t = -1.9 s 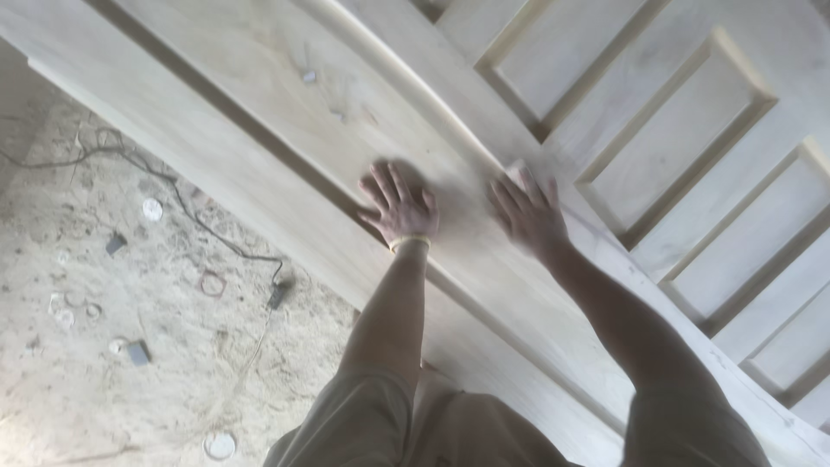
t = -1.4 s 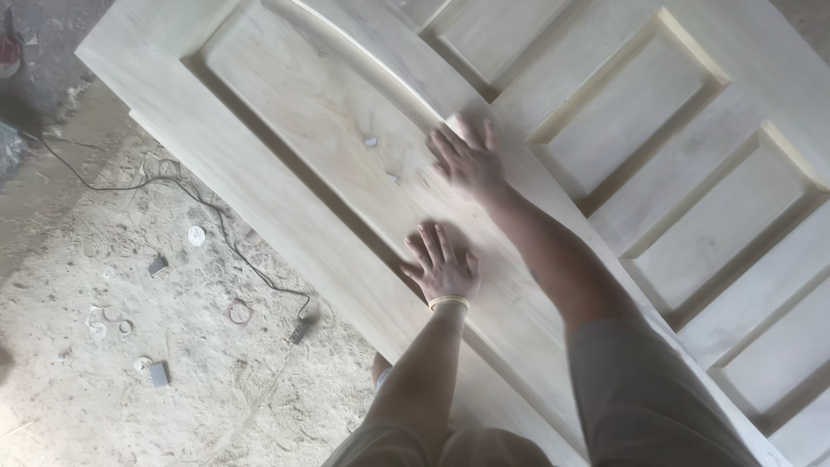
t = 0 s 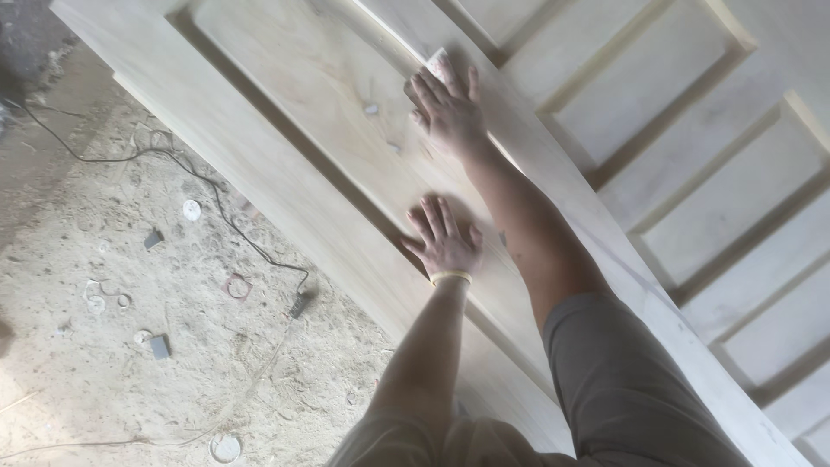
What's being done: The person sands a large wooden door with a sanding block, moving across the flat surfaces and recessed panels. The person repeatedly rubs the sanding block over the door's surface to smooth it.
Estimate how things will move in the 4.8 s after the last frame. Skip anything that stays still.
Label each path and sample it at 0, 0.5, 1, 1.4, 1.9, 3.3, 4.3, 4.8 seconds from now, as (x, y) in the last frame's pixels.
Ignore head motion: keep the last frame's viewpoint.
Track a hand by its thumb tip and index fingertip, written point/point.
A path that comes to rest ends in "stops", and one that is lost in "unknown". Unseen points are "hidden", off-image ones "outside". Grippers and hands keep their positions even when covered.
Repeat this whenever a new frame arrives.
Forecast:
small white sanding block: (437, 66) (621, 356) (671, 409) (527, 223) (571, 289) (684, 460) outside outside
left hand: (473, 224)/(438, 195) (506, 312)/(468, 288) (537, 334)/(498, 308) (532, 324)/(493, 300) (533, 337)/(492, 315) (600, 455)/(621, 425) (694, 451)/(744, 421) (703, 455)/(754, 427)
right hand: (411, 114)/(415, 74) (588, 371)/(596, 344) (650, 439)/(642, 407) (505, 257)/(501, 227) (543, 327)/(546, 293) outside/(645, 447) outside outside

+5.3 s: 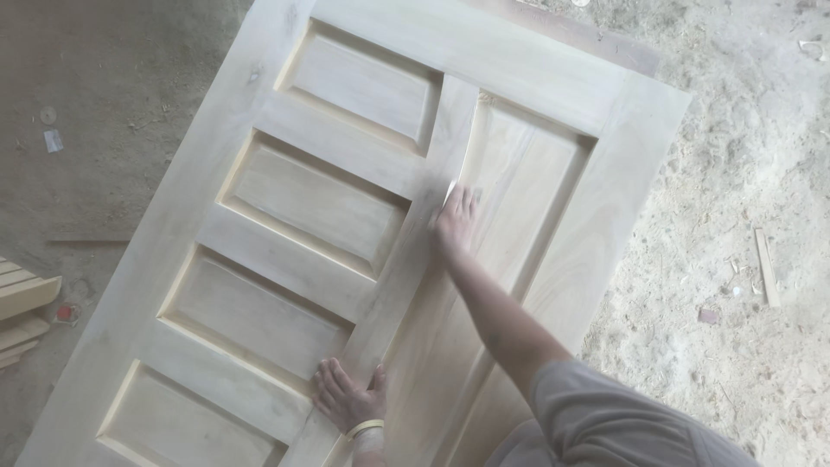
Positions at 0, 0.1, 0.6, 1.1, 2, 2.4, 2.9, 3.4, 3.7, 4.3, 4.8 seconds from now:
small white sanding block: (458, 195) (476, 145) (462, 214) (460, 226) (482, 114) (471, 186) (477, 214) (487, 173) (482, 151) (491, 159) (450, 240)
left hand: (380, 368)/(331, 361) (379, 369)/(330, 363) (377, 386)/(328, 379) (380, 386)/(330, 375) (384, 382)/(335, 373) (387, 381)/(337, 373) (393, 398)/(343, 387) (385, 367)/(356, 405) (415, 340)/(381, 397) (426, 326)/(388, 378) (376, 345)/(365, 342)
right hand: (442, 212)/(462, 188) (462, 157)/(473, 135) (443, 221)/(465, 198) (440, 241)/(462, 217) (466, 124)/(485, 101) (460, 194)/(473, 171) (465, 233)/(481, 208) (469, 174)/(481, 145) (469, 168)/(480, 138) (487, 179)/(492, 154) (428, 250)/(448, 224)

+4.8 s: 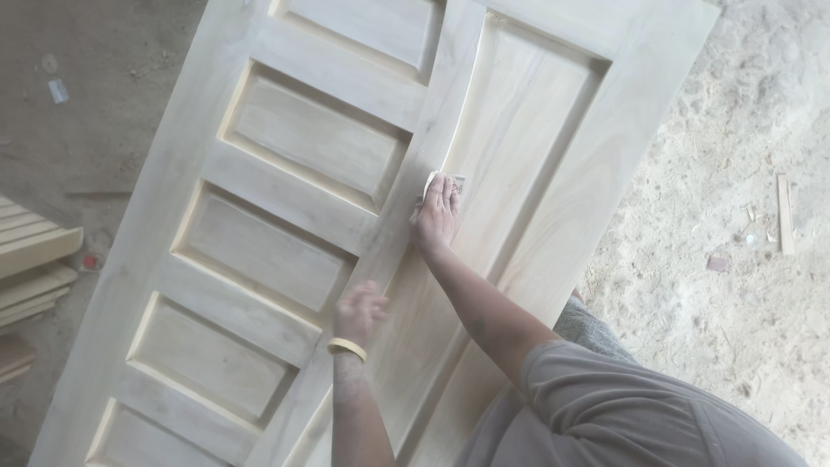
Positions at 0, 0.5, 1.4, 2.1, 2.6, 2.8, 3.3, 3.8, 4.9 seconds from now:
small white sanding block: (441, 188) (448, 145) (461, 112) (484, 98) (458, 131) (468, 107) (487, 68) (481, 103) (471, 157)
left hand: (364, 280)/(355, 279) (348, 281)/(318, 260) (353, 277)/(323, 255) (355, 277)/(326, 254) (355, 279)/(324, 257) (353, 283)/(323, 261) (358, 288)/(328, 266) (359, 290)/(328, 269) (319, 337)/(287, 315)
right hand: (420, 196)/(440, 173) (430, 161)/(448, 142) (447, 130)/(458, 108) (463, 119)/(474, 92) (445, 139)/(459, 117) (455, 131)/(467, 104) (473, 86)/(487, 61) (462, 108)/(479, 85) (448, 162)/(469, 146)

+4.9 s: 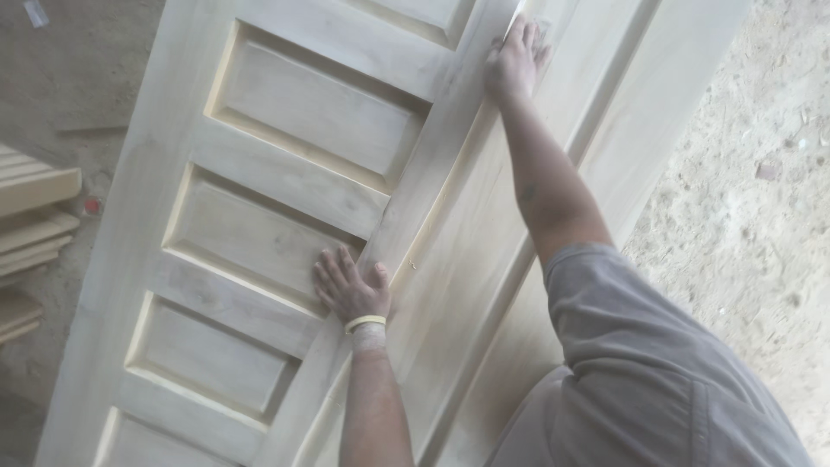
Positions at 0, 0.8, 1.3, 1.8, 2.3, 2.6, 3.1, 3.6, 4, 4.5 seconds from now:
small white sanding block: (524, 30) (463, 156) (473, 126) (494, 76) (489, 103) outside outside (512, 52) (450, 207) (456, 235)
left hand: (381, 268)/(342, 250) (378, 273)/(340, 257) (380, 275)/(342, 258) (379, 274)/(342, 258) (379, 283)/(344, 267) (380, 281)/(345, 264) (379, 302)/(346, 287) (375, 303)/(340, 285) (395, 326)/(362, 297) (363, 362)/(314, 351)
right hand: (496, 41)/(519, 17) (439, 174)/(464, 141) (451, 150)/(474, 116) (473, 102)/(492, 72) (461, 120)/(487, 94) outside outside (486, 74)/(513, 46) (427, 227)/(451, 200) (451, 261)/(455, 231)

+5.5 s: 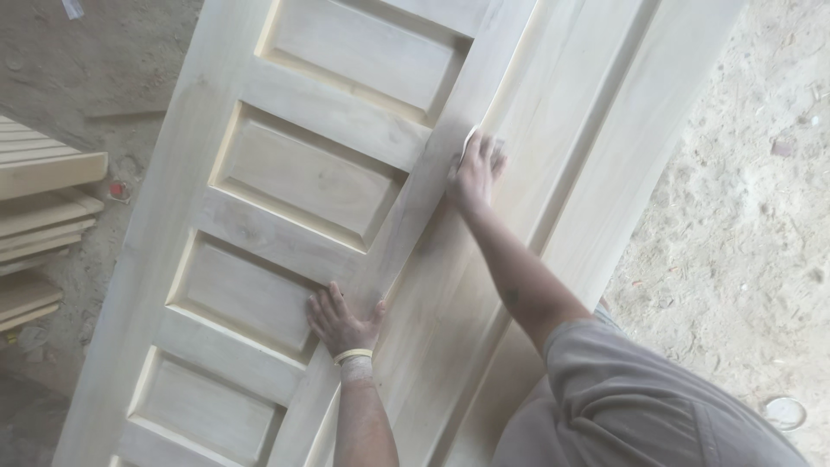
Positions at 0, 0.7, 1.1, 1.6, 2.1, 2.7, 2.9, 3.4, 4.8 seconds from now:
small white sanding block: (480, 145) (513, 98) (415, 280) (390, 366) (462, 222) (387, 340) (433, 256) (351, 386) outside
left hand: (386, 298)/(333, 276) (385, 300)/(335, 279) (367, 321)/(328, 305) (428, 356)/(391, 355) (425, 394)/(415, 435) (436, 382)/(427, 423) (431, 383)/(420, 423) (423, 382)/(412, 420) outside
right hand: (460, 150)/(482, 123) (485, 104)/(509, 83) (416, 299)/(402, 277) (419, 368)/(391, 360) (497, 222)/(468, 235) (426, 342)/(397, 348) (470, 259)/(443, 270) (388, 391)/(361, 398) outside

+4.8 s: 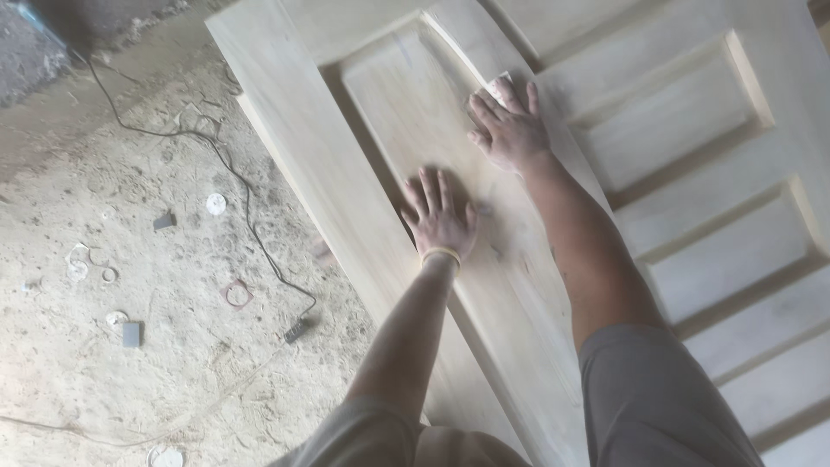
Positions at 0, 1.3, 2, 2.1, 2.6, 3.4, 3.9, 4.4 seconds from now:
small white sanding block: (498, 90) outside (617, 414) (594, 373) outside (565, 286) outside outside
left hand: (471, 209)/(438, 173) (562, 432)/(527, 389) (553, 439)/(521, 400) (548, 437)/(515, 396) (557, 442)/(524, 404) (548, 436)/(514, 395) outside/(619, 464) outside
right hand: (473, 137)/(475, 99) outside/(625, 464) (572, 442)/(586, 407) (557, 398)/(572, 363) outside (523, 313)/(539, 281) outside outside

